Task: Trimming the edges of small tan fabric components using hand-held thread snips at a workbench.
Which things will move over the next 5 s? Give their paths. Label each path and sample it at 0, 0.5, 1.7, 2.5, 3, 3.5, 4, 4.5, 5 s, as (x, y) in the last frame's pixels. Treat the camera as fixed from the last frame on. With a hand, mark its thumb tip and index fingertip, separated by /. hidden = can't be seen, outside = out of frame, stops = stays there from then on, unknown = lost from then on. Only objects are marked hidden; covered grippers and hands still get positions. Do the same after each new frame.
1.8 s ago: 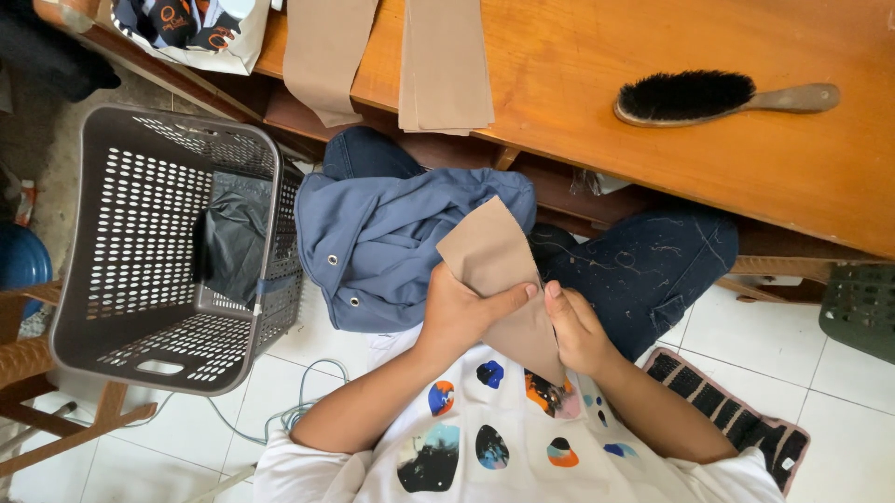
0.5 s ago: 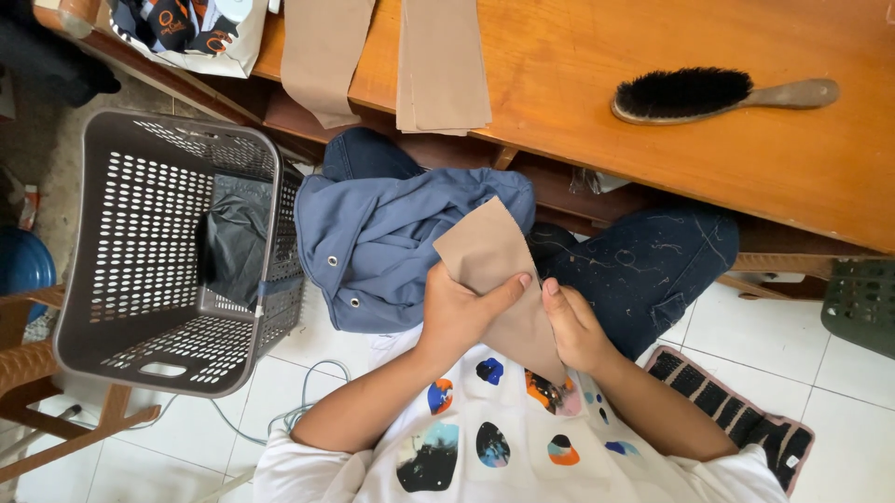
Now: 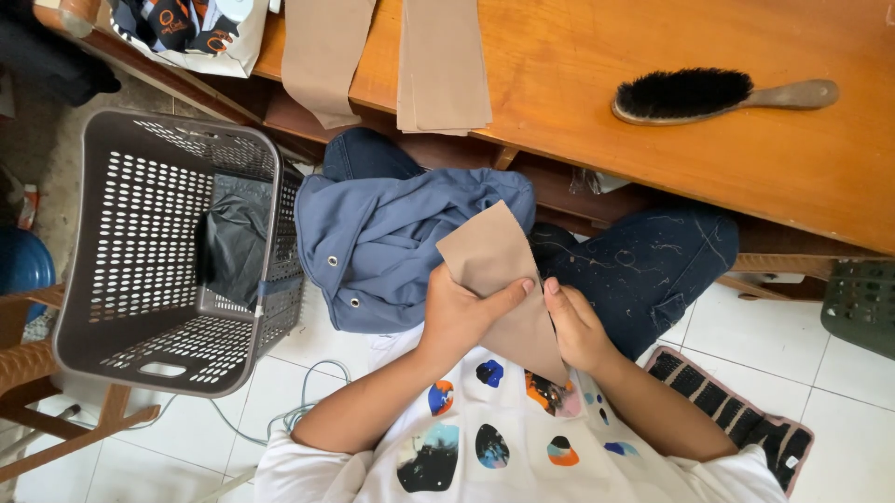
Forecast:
left hand: (531, 282)/(503, 260) (535, 287)/(503, 261) (538, 291)/(510, 268) (527, 275)/(511, 281) (532, 275)/(519, 277) stops
right hand: (549, 280)/(534, 331) (549, 277)/(533, 330) (556, 277)/(530, 324) (553, 273)/(533, 326) (557, 277)/(538, 323) (560, 270)/(536, 329) stops

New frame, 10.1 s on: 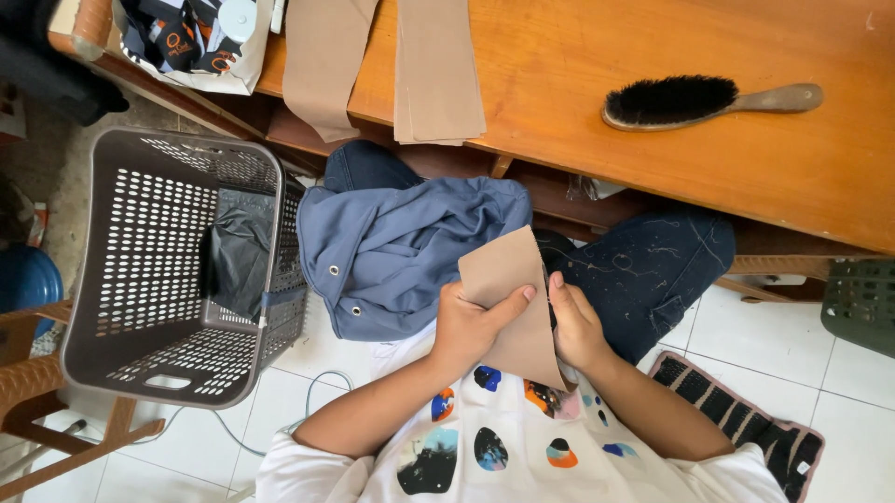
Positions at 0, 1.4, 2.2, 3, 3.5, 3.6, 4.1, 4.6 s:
right hand: (567, 275)/(543, 322) (559, 266)/(537, 328) (571, 267)/(540, 320) (570, 263)/(537, 319) (568, 263)/(541, 320) (568, 263)/(541, 318) (566, 257)/(538, 314) (572, 251)/(539, 304)

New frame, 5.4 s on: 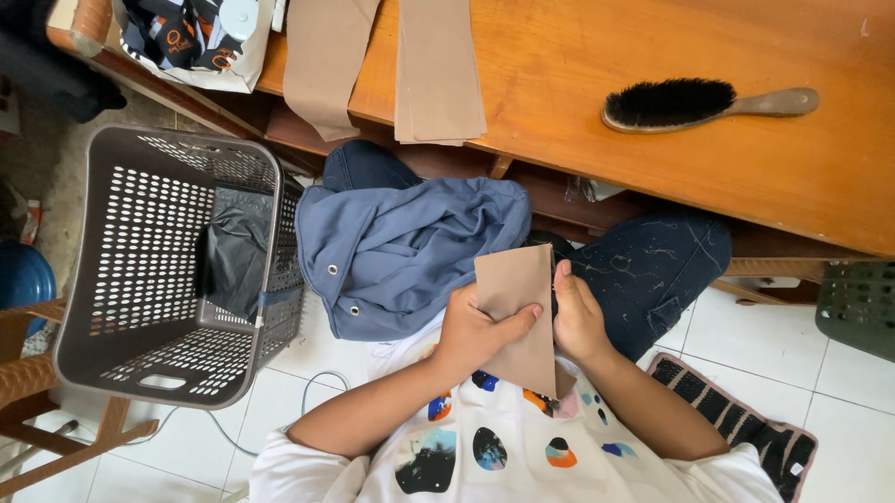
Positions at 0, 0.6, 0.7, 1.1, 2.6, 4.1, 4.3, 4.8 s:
tan fabric piece: (519, 314) (523, 314) (522, 315) (522, 316) (535, 156) (534, 270) (535, 277) (528, 276)
black thread snips: (554, 299) hidden hidden hidden (589, 238) (591, 305) (589, 309) (580, 307)
left hand: (531, 309)/(525, 301) (540, 307)/(531, 298) (538, 307)/(529, 299) (539, 311)/(531, 300) (478, 103)/(462, 75) (554, 268)/(549, 246) (558, 273)/(555, 237) (550, 269)/(547, 250)
right hand: (582, 248)/(543, 297) (586, 248)/(544, 295) (587, 247)/(544, 292) (592, 247)/(547, 291) (559, 230)/(565, 247) (603, 280)/(572, 336) (602, 276)/(566, 328) (592, 269)/(555, 303)

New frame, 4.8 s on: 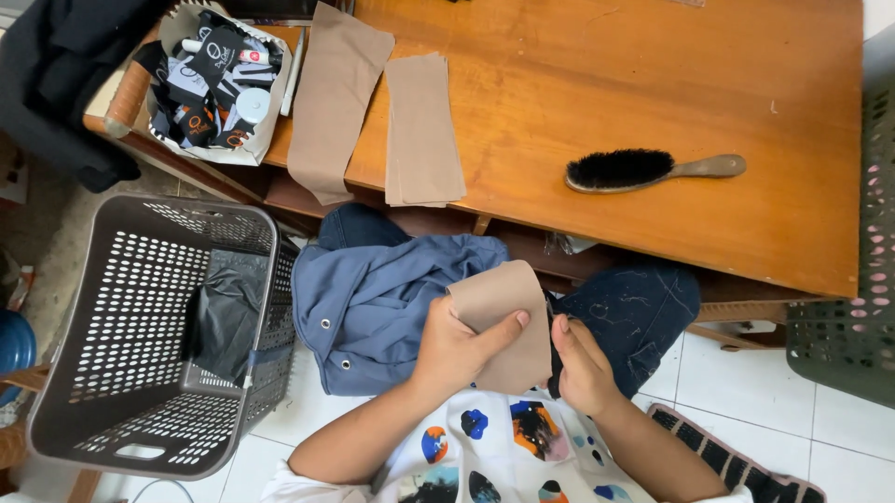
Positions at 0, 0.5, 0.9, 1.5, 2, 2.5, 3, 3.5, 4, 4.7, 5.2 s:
tan fabric piece: (503, 323) (501, 325) (502, 326) (502, 326) (504, 328) (504, 329) (503, 320) (504, 329) (505, 331) (504, 329) (488, 307)
black thread snips: (555, 352) (551, 353) (550, 354) (551, 353) (551, 356) (551, 357) (551, 358) (551, 358) (552, 359) (551, 358) (564, 331)
left hand: (522, 316)/(519, 299) (520, 315)/(514, 303) (524, 316)/(516, 302) (525, 316)/(517, 302) (524, 316)/(516, 302) (525, 318)/(517, 301) (522, 319)/(515, 307) (524, 320)/(516, 308) (526, 320)/(518, 306) (525, 320)/(517, 308) (479, 273)/(497, 266)
right hand: (563, 316)/(534, 349) (559, 314)/(538, 368) (558, 306)/(537, 371) (556, 305)/(531, 372) (560, 312)/(540, 372) (559, 312)/(538, 367) (556, 310)/(532, 372) (559, 307)/(537, 363) (559, 307)/(536, 356) (555, 307)/(531, 362) (576, 313)/(534, 320)

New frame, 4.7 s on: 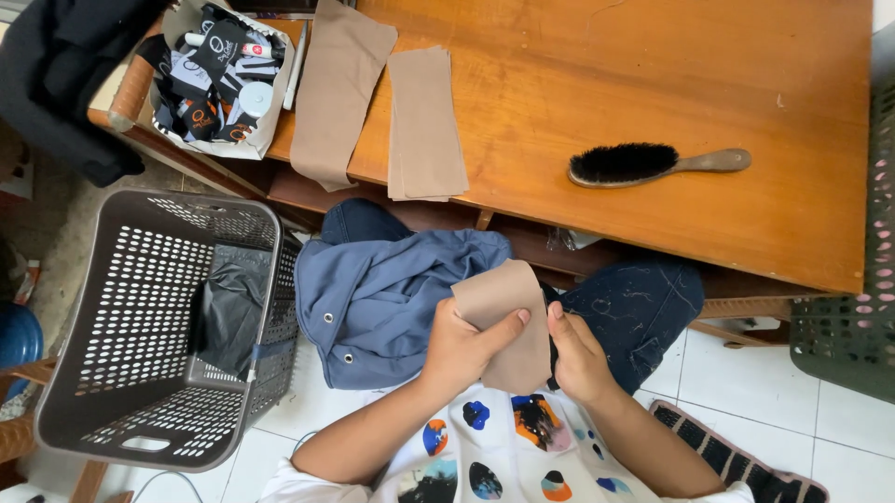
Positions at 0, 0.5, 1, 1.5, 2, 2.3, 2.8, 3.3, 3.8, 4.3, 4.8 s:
tan fabric piece: (506, 323) (490, 301) (491, 299) (489, 298) (484, 300) (493, 305) (498, 298) (484, 283) (479, 280) (492, 289) (492, 289)
black thread snips: (552, 352) (566, 325) (572, 314) (621, 280) (598, 286) (572, 304) (592, 291) (574, 309) (566, 318) (565, 312) (587, 298)
left hand: (527, 314)/(519, 302) (481, 267)/(499, 259) (482, 328)/(521, 257) (490, 292)/(518, 259) (482, 288)/(512, 257) (490, 293)/(523, 264) (510, 294)/(514, 279) (506, 297)/(500, 270) (499, 294)/(494, 268) (515, 307)/(511, 276) (509, 305)/(505, 276)
right hand: (557, 301)/(533, 355) (578, 306)/(536, 314) (538, 323)/(539, 323) (591, 273)/(573, 284) (571, 288)/(550, 297) (535, 314)/(533, 308) (550, 292)/(550, 289) (540, 313)/(534, 318) (520, 329)/(522, 323) (524, 321)/(528, 316) (549, 304)/(545, 298)

